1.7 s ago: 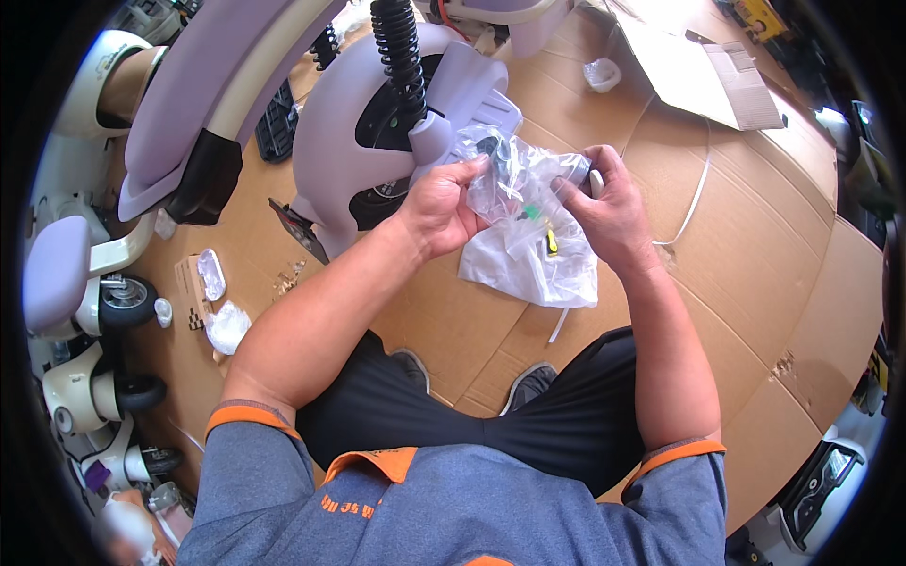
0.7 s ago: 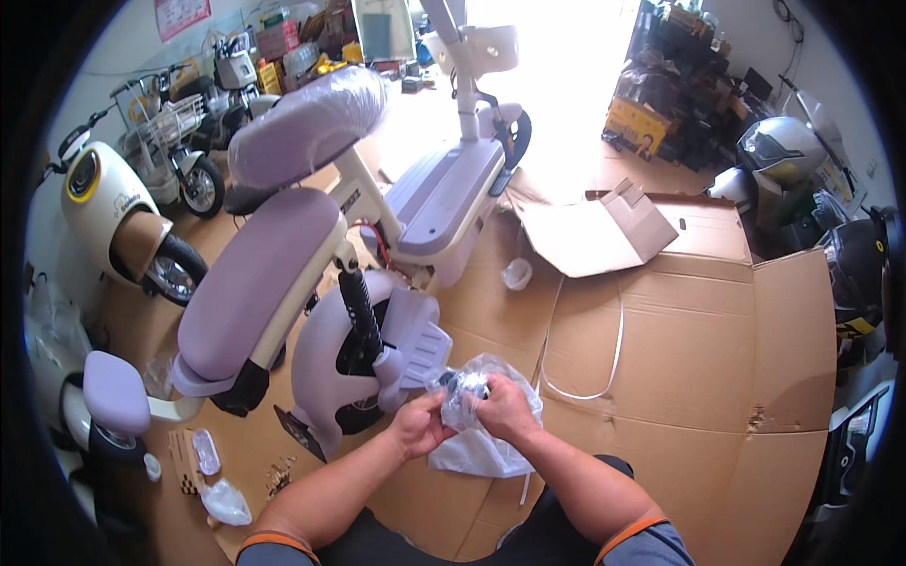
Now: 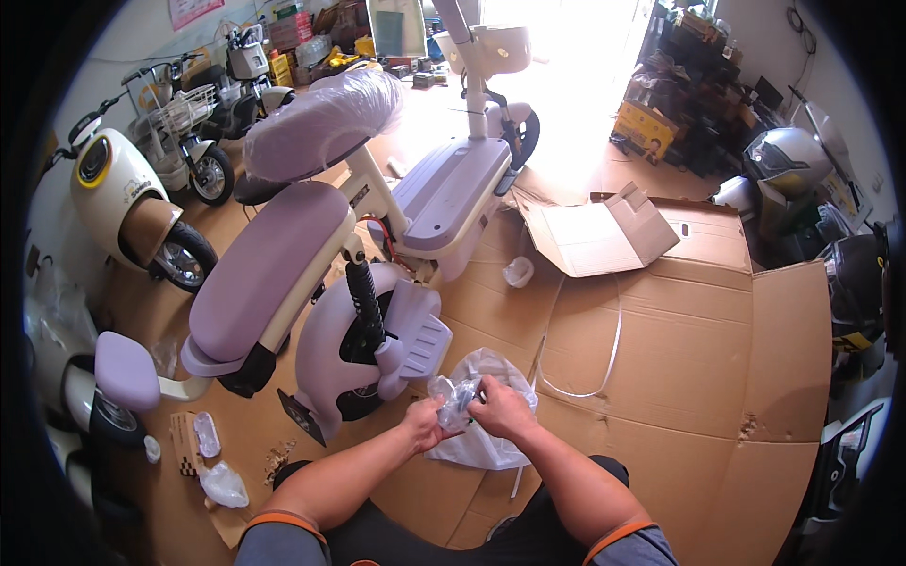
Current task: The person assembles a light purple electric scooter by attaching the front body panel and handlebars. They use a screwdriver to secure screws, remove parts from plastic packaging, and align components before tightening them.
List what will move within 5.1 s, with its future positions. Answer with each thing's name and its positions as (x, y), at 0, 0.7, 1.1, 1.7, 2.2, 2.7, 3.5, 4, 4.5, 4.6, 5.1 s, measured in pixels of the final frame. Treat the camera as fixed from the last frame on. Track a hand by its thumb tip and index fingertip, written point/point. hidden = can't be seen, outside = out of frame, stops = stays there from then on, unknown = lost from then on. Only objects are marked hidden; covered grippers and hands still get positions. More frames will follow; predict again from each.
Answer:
small clear plastic parts bag: (453, 402) (441, 432) hidden hidden hidden hidden hidden hidden hidden hidden hidden
small black cover plate: (476, 395) (474, 403) (448, 397) (419, 476) outside (684, 512) hidden hidden (107, 480) (156, 519) outside
small white oval piece: hidden hidden hidden (447, 474) outside outside hidden hidden hidden hidden hidden
left hand: (439, 394)/(458, 397) (441, 418)/(432, 422) (343, 480)/(342, 463) outside outside unknown
right hand: (471, 404)/(482, 391) (476, 406)/(484, 400) (458, 394)/(462, 389) (431, 472)/(444, 479) outside (711, 498)/(712, 503) unknown

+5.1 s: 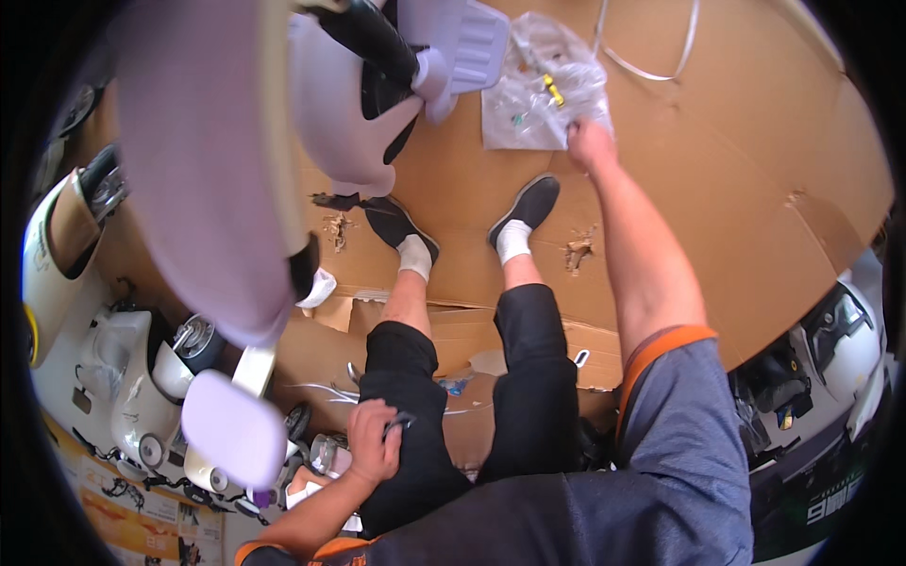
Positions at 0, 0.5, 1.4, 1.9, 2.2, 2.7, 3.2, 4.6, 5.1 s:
small black cover plate: (401, 420) (412, 429) (356, 418) (302, 444) (217, 414) (115, 353) (50, 288) hidden hidden
yellow-handled screwdriver: (553, 89) (547, 122) (584, 483) (512, 507) (433, 518) (279, 541) (311, 476) hidden hidden
left hand: (398, 430)/(393, 417) (410, 434)/(405, 426) (353, 427)/(350, 416) (294, 442)/(307, 443) (236, 414)/(245, 410) (114, 350)/(121, 352) (47, 293)/(56, 294) unknown
right hand: (571, 128)/(574, 130) (545, 131)/(558, 124) (587, 469)/(592, 453) (515, 488)/(532, 464) (440, 499)/(458, 483) (291, 525)/(307, 518) (301, 457)/(315, 451) unknown

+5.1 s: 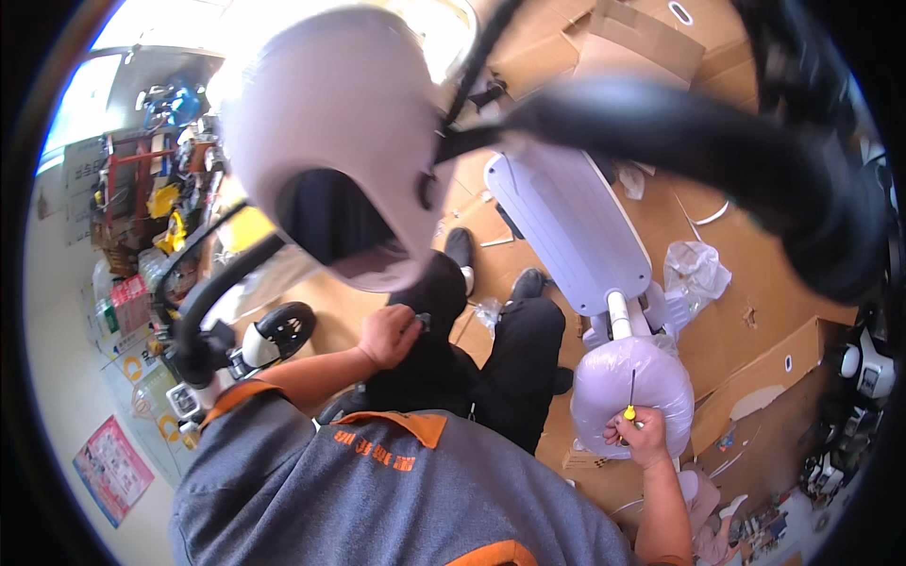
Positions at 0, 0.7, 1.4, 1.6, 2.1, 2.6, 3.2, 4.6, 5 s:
small black cover plate: (422, 321) (428, 357) (362, 306) (353, 310) (358, 311) (387, 295) (387, 288) (390, 273) (397, 274)
yellow-handled screwdriver: (630, 415) (643, 416) (483, 275) (488, 277) (498, 297) stops
metal hex key: hidden (500, 241) (500, 241) (500, 241) (500, 243) (450, 253) (456, 302) (413, 273) (414, 269)
small white oval piece: hidden (637, 433) (539, 294) (522, 273) (521, 257) stops
left hand: (417, 330)/(408, 331) (425, 359)/(419, 357) (361, 312)/(358, 303) (356, 320)/(349, 306) (363, 316)/(357, 308) (384, 301)/(381, 295) (387, 294)/(382, 289) (386, 280)/(382, 273) (394, 281)/(390, 275)
right hand: (621, 409)/(617, 417) (648, 407)/(640, 404) (495, 282)/(497, 274) (496, 276)/(496, 266) (505, 245)/(506, 241) (465, 246)/(468, 242) (467, 335)/(489, 326) (466, 277)/(448, 273) (437, 255)/(424, 266)

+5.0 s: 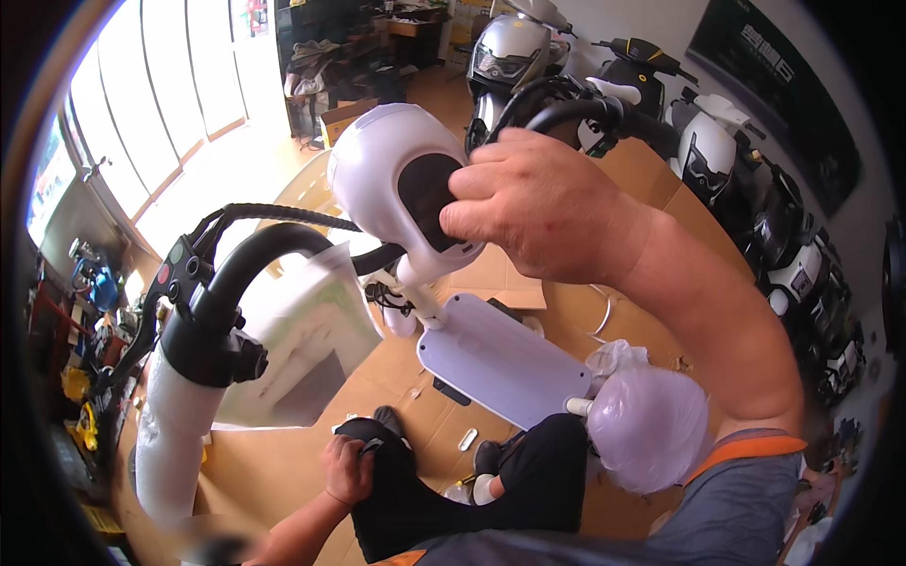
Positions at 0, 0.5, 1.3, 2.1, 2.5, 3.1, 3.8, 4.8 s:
small black cover plate: (369, 446) (360, 446) (359, 449) (362, 448) (372, 433) (377, 427) (373, 430) (142, 492)
metal hex key: (481, 225) (478, 229) (475, 238) (494, 218) (494, 213) (484, 215) (463, 229) (491, 202)
left hand: (368, 455)/(362, 448) (362, 454)/(356, 447) (360, 455)/(353, 450) (363, 454)/(358, 447) (373, 439)/(367, 431) (376, 435)/(370, 427) (372, 435)/(368, 429) (140, 523)/(162, 486)
right hand: (488, 219)/(480, 232) (493, 210)/(496, 202) (501, 221)/(497, 226) (502, 223)/(490, 212) (501, 220)/(510, 198) (508, 229)/(485, 204) (489, 226)/(487, 214) (485, 196)/(503, 198)

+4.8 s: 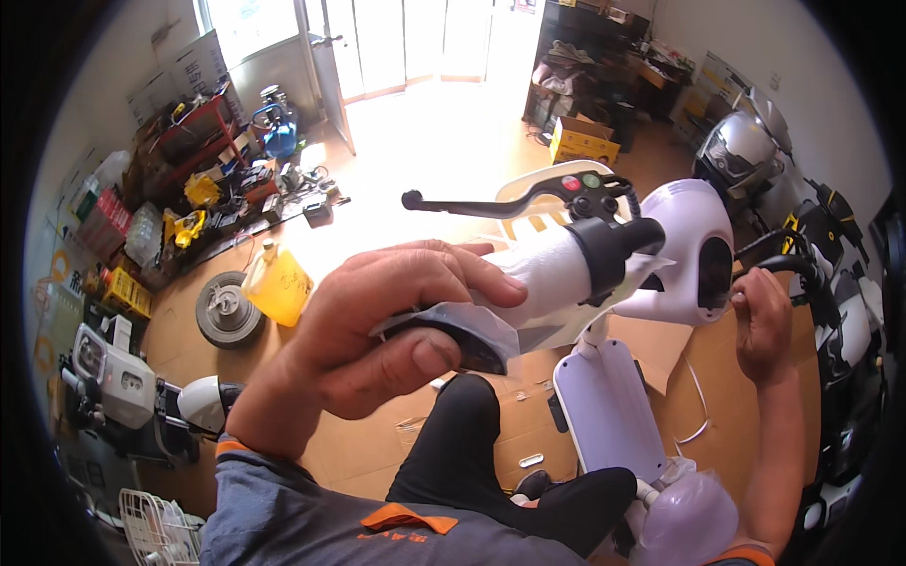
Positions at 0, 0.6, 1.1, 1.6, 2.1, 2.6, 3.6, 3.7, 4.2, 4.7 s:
small black cover plate: (456, 342) (468, 353) (470, 353) (416, 496) (525, 462) (525, 476) (492, 438) (493, 429) (591, 421) (646, 425)
metal hex key: (733, 293) (726, 301) (659, 386) (599, 442) hidden hidden hidden hidden hidden hidden
small clear plastic sleeve: (474, 323) (465, 344) (467, 342) (386, 508) hidden hidden (532, 502) (540, 497) hidden hidden
left hand: (468, 374)/(458, 348) (456, 355)/(464, 338) (444, 363)/(466, 328) (412, 467)/(444, 441) (526, 469)/(527, 464) (529, 486)/(516, 479) (492, 424)/(495, 427) (492, 414)/(495, 414) (577, 420)/(579, 409) (622, 442)/(625, 422)
right hand: (737, 289)/(742, 296) (737, 288)/(741, 297) (743, 299)/(745, 300) (618, 424)/(624, 430) (549, 447)/(544, 438) (533, 477)/(537, 472) (549, 497)/(550, 495) (563, 492)/(566, 489) (571, 472)/(586, 488) (644, 449)/(675, 434)

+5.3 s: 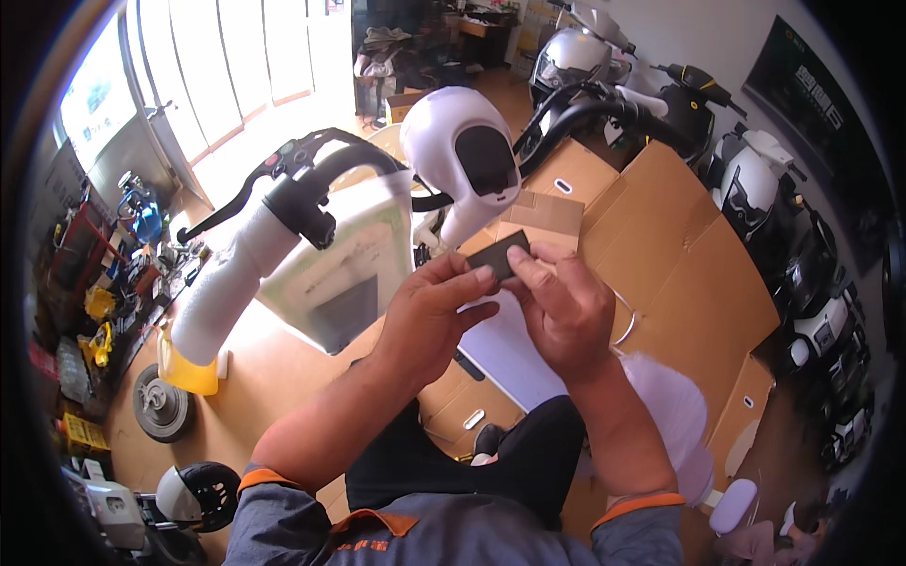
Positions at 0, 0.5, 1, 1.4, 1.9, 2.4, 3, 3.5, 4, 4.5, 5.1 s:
small black cover plate: (500, 256) (499, 185) (499, 187) (498, 186) (501, 187) (502, 185) (502, 185) (500, 185) (497, 181) (491, 180) (510, 179)
left hand: (482, 269)/(488, 269) (435, 367)/(434, 359) (406, 395)/(405, 390) (411, 398)/(410, 394) (408, 400)/(406, 396) (413, 403)/(412, 398) (415, 399)/(415, 394) (458, 259)/(435, 213) (500, 193)/(440, 132) (502, 196)/(455, 132) (498, 198)/(472, 138)
right hand: (514, 279)/(519, 253) (515, 203)/(518, 181) (511, 207)/(519, 188) (509, 206)/(518, 190) (504, 200)/(521, 178) (498, 207)/(527, 180) (505, 207)/(544, 186) (508, 205)/(540, 176) (511, 183)/(516, 194) (510, 184)/(509, 188) (526, 185)/(536, 188)

